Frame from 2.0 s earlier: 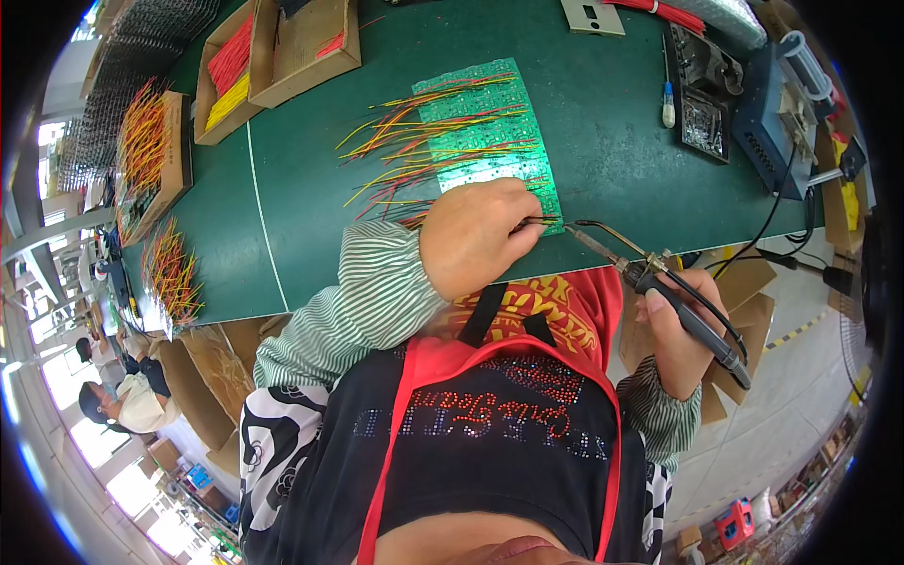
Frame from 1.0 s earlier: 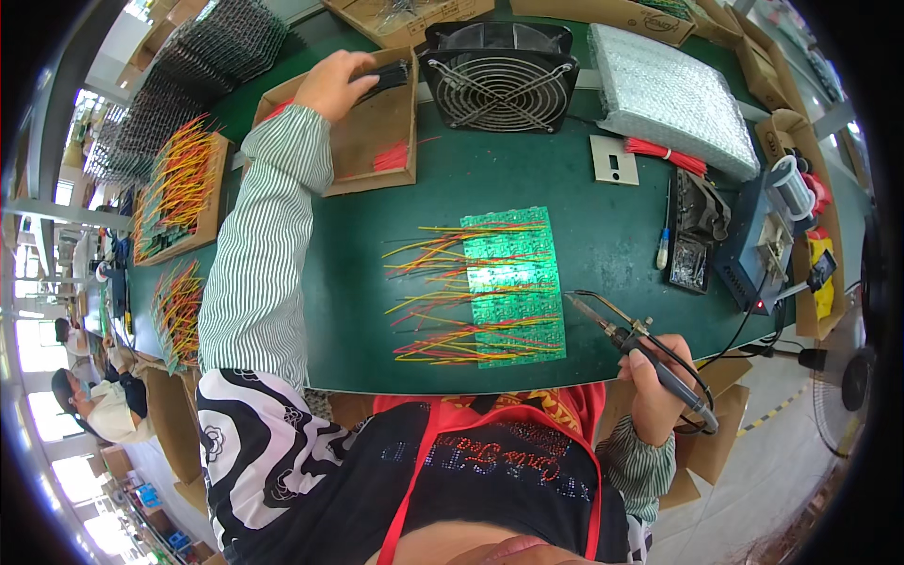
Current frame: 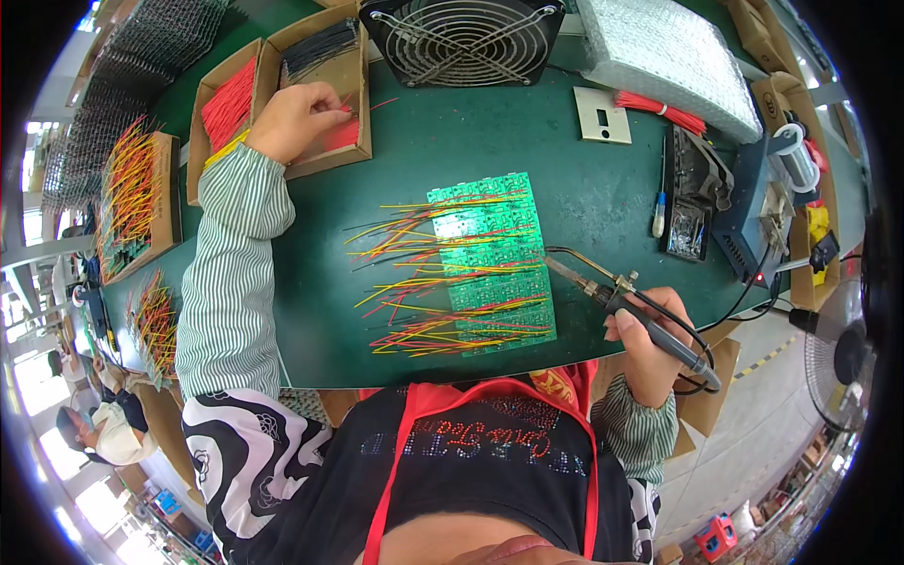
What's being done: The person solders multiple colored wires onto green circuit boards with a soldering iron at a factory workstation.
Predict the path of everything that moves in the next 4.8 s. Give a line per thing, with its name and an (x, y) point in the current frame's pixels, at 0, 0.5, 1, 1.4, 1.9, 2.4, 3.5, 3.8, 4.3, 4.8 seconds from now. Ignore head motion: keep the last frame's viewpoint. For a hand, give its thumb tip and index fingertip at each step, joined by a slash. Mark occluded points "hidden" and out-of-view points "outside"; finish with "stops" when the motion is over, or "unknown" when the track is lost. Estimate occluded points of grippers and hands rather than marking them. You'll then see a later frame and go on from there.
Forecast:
soldering iron with solder feeder: (633, 314) (631, 318) (634, 321) (633, 316) (621, 286) (593, 239) (618, 245) (602, 250) (605, 250) (632, 265)
bunch of short red wires: (340, 112) (333, 112) (333, 109) (330, 103) (333, 96) (513, 206) (555, 243) (546, 253) (558, 287) (333, 195)
left hand: (343, 116)/(332, 114) (338, 113)/(331, 114) (340, 112)/(335, 111) (336, 108)/(332, 108) (340, 106)/(345, 105) (510, 218)/(505, 222) (568, 240)/(563, 255) (559, 256)/(555, 267) (553, 306)/(551, 292) (349, 200)/(346, 188)
right hand: (619, 314)/(628, 303) (617, 318)/(626, 307) (617, 318)/(629, 305) (619, 314)/(629, 300) (614, 290)/(618, 264) (546, 232)/(576, 191) (586, 239)/(610, 210) (571, 242)/(598, 214) (576, 227)/(594, 206) (601, 252)/(623, 227)

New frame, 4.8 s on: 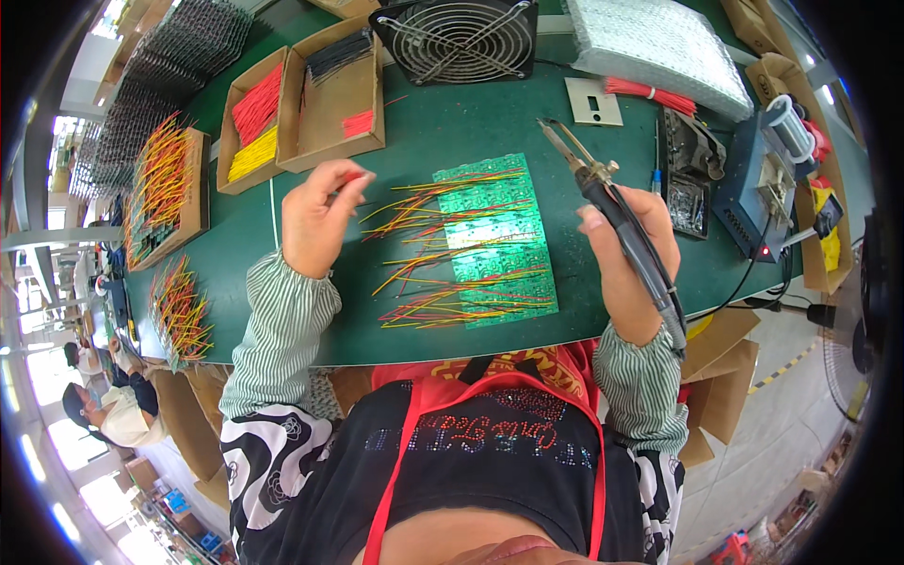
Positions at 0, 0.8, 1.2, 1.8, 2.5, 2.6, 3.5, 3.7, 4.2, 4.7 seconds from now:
soldering iron with solder feeder: (621, 226) (585, 244) (590, 231) (592, 241) (594, 249) (596, 249) (556, 231) (555, 232) (581, 235) (580, 232)
bunch of short red wires: (349, 178) (424, 185) (339, 151) (363, 201) (344, 179) (348, 176) (427, 197) (427, 197) (419, 187) (453, 191)
left hand: (363, 182)/(360, 172) (423, 192)/(422, 188) (349, 158)/(357, 153) (368, 205)/(370, 199) (352, 192)/(354, 181) (349, 187)/(350, 175) (437, 203)/(429, 200) (439, 202)/(429, 200) (432, 193)/(423, 191) (461, 200)/(453, 195)
right hand: (590, 215)/(609, 191) (567, 248)/(578, 226) (574, 236)/(584, 218) (580, 246)/(588, 225) (585, 255)/(593, 233) (585, 256)/(594, 234) (529, 234)/(542, 220) (527, 234)/(539, 219) (560, 235)/(571, 221) (559, 233)/(567, 219)

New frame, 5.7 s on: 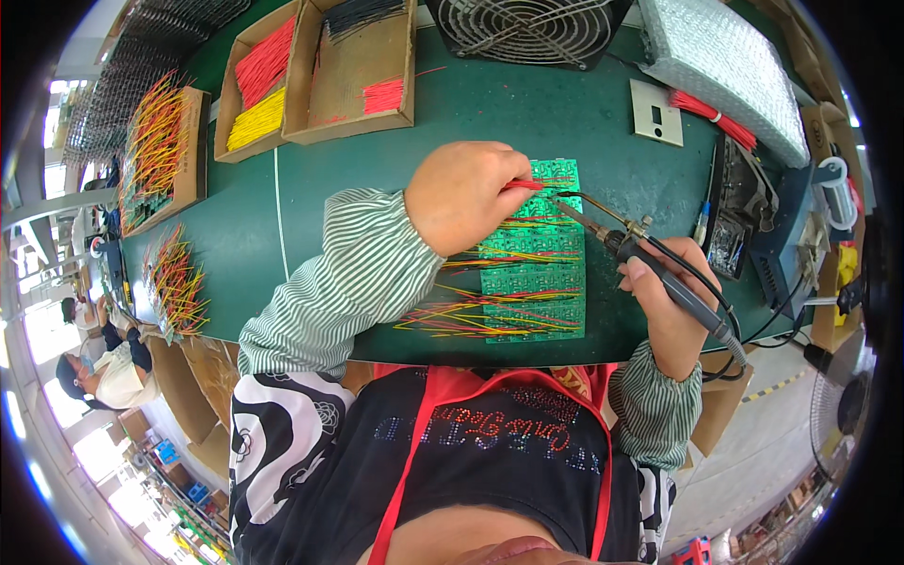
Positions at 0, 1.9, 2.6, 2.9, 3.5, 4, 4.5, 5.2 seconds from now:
soldering iron with solder feeder: (650, 267) (672, 267) (618, 306) (605, 297) (607, 295) (634, 302) (624, 297) (649, 302)
bunch of short red wires: (521, 185) (552, 186) (463, 230) (465, 226) (469, 228) (492, 229) (495, 227) (523, 225)
left hand: (525, 194)/(516, 184) (554, 195)/(540, 185) (474, 238)/(469, 226) (474, 237)/(467, 226) (479, 237)/(465, 228) (498, 234)/(490, 226) (502, 236)/(492, 228) (527, 236)/(516, 227)
right hand: (632, 264)/(642, 249) (660, 267)/(668, 253) (596, 308)/(610, 290) (581, 299)/(594, 284) (580, 295)/(593, 280) (614, 299)/(625, 284) (601, 294)/(613, 280) (630, 303)/(643, 288)

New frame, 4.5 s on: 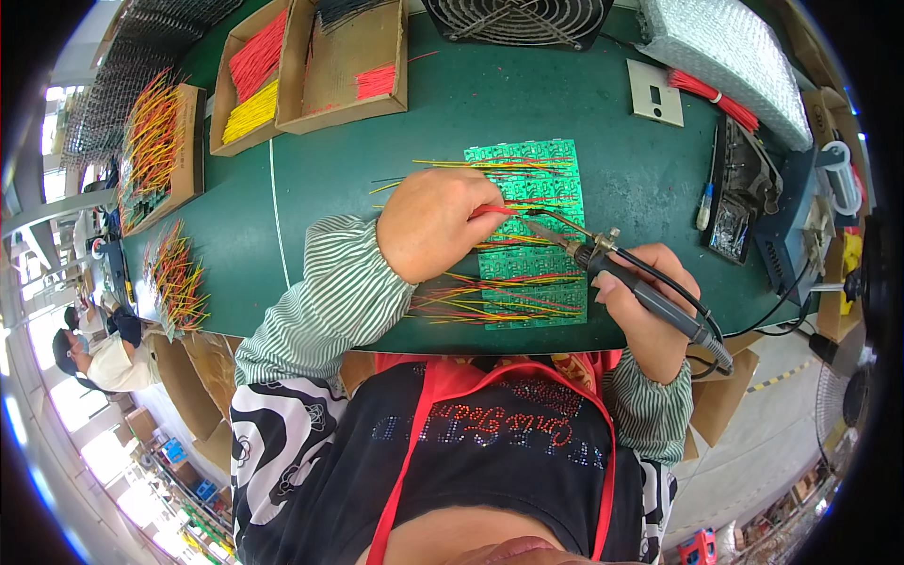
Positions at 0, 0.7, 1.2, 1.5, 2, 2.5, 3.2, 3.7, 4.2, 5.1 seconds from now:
soldering iron with solder feeder: (626, 280) (652, 285) (649, 281) (664, 288) (672, 289) (678, 287) (614, 327) (599, 316) (615, 320) (627, 320)
bunch of short red wires: (492, 210) (520, 208) (518, 207) (511, 197) (550, 203) (548, 204) (465, 248) (462, 250) (461, 250) (496, 250)
left hand: (499, 220)/(488, 212) (524, 219)/(513, 210) (523, 217)/(514, 209) (518, 209)/(511, 204) (552, 214)/(542, 206) (552, 214)/(542, 206) (473, 258)/(465, 254) (477, 258)/(467, 250) (476, 259)/(464, 251) (498, 257)/(487, 251)
right hand: (602, 278)/(614, 263) (633, 286)/(645, 271) (627, 279)/(639, 267) (646, 285)/(657, 273) (654, 283)/(665, 271) (660, 287)/(670, 271) (592, 329)/(606, 315) (577, 316)/(591, 302) (593, 321)/(608, 308) (606, 319)/(620, 305)

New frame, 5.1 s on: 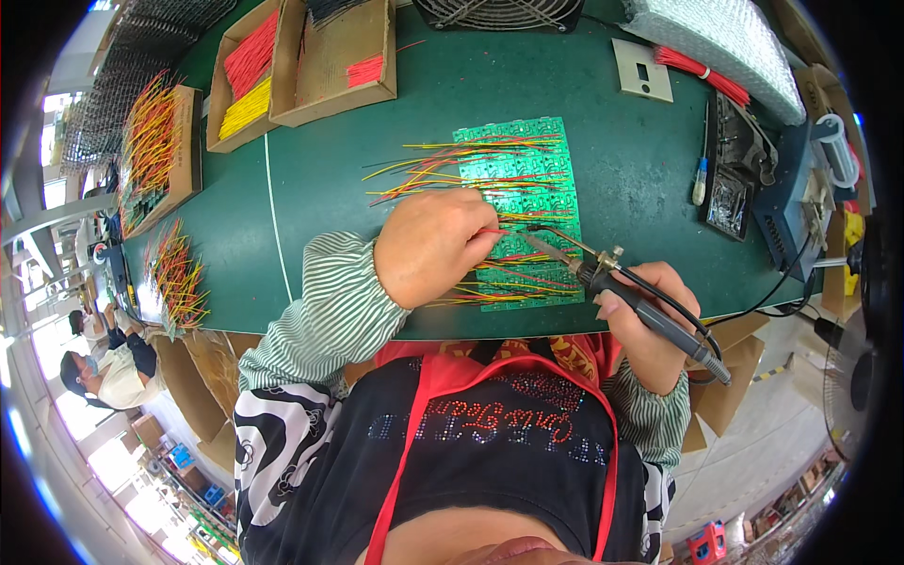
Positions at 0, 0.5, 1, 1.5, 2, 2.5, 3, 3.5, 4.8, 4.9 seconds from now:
soldering iron with solder feeder: (626, 297) (650, 300) (644, 297) (666, 306) (662, 297) (673, 305) (670, 323) (651, 334) (612, 334) (615, 334)
bunch of short red wires: (489, 232) (519, 228) (518, 226) (520, 208) (552, 221) (550, 223) (519, 254) (490, 283) (462, 271) (466, 263)
left hand: (491, 239)/(480, 233) (517, 234)/(512, 226) (520, 234)/(511, 228) (516, 221)/(514, 210) (551, 229)/(543, 223) (549, 230)/(542, 224) (511, 255)/(511, 244) (487, 289)/(481, 280) (474, 274)/(466, 267) (469, 268)/(464, 259)
right hand: (603, 297)/(617, 282) (627, 300)/(640, 287) (622, 297)/(636, 282) (644, 304)/(656, 289) (643, 298)/(654, 283) (655, 306)/(668, 292) (647, 324)/(662, 308) (634, 338)/(649, 323) (588, 334)/(603, 321) (593, 336)/(607, 321)

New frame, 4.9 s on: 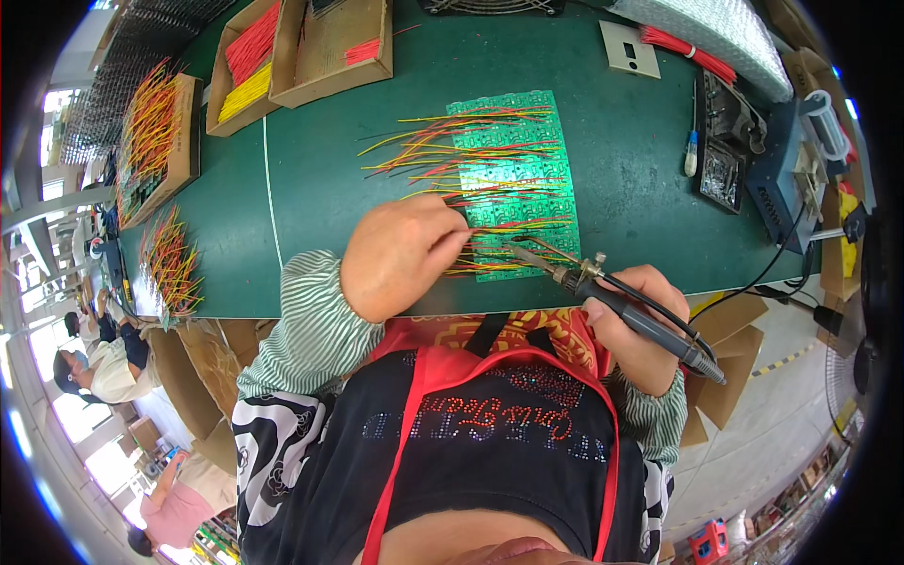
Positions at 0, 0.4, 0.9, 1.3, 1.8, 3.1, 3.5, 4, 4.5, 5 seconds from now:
soldering iron with solder feeder: (614, 302) (627, 304) (629, 302) (643, 309) (643, 303) (662, 302) (672, 306) (638, 344) (598, 341) (608, 338)
bunch of short red wires: (459, 234) (490, 237) (492, 237) (512, 234) (524, 230) (557, 227) (558, 228) (480, 272) (471, 276) (469, 275)
left hand: (463, 239)/(457, 231) (497, 243)/(488, 237) (498, 243)/(487, 238) (508, 242)/(503, 231) (527, 238)/(515, 232) (558, 235)/(546, 228) (557, 236)/(544, 230) (476, 275)/(473, 266) (473, 282)/(465, 273) (470, 283)/(464, 274)
right hand: (592, 305)/(605, 290) (603, 307)/(615, 292) (603, 302)/(617, 287) (621, 307)/(634, 294) (621, 302)/(634, 287) (642, 302)/(655, 288) (654, 307)/(667, 296) (616, 344)/(633, 329) (571, 342)/(587, 323) (582, 339)/(597, 323)

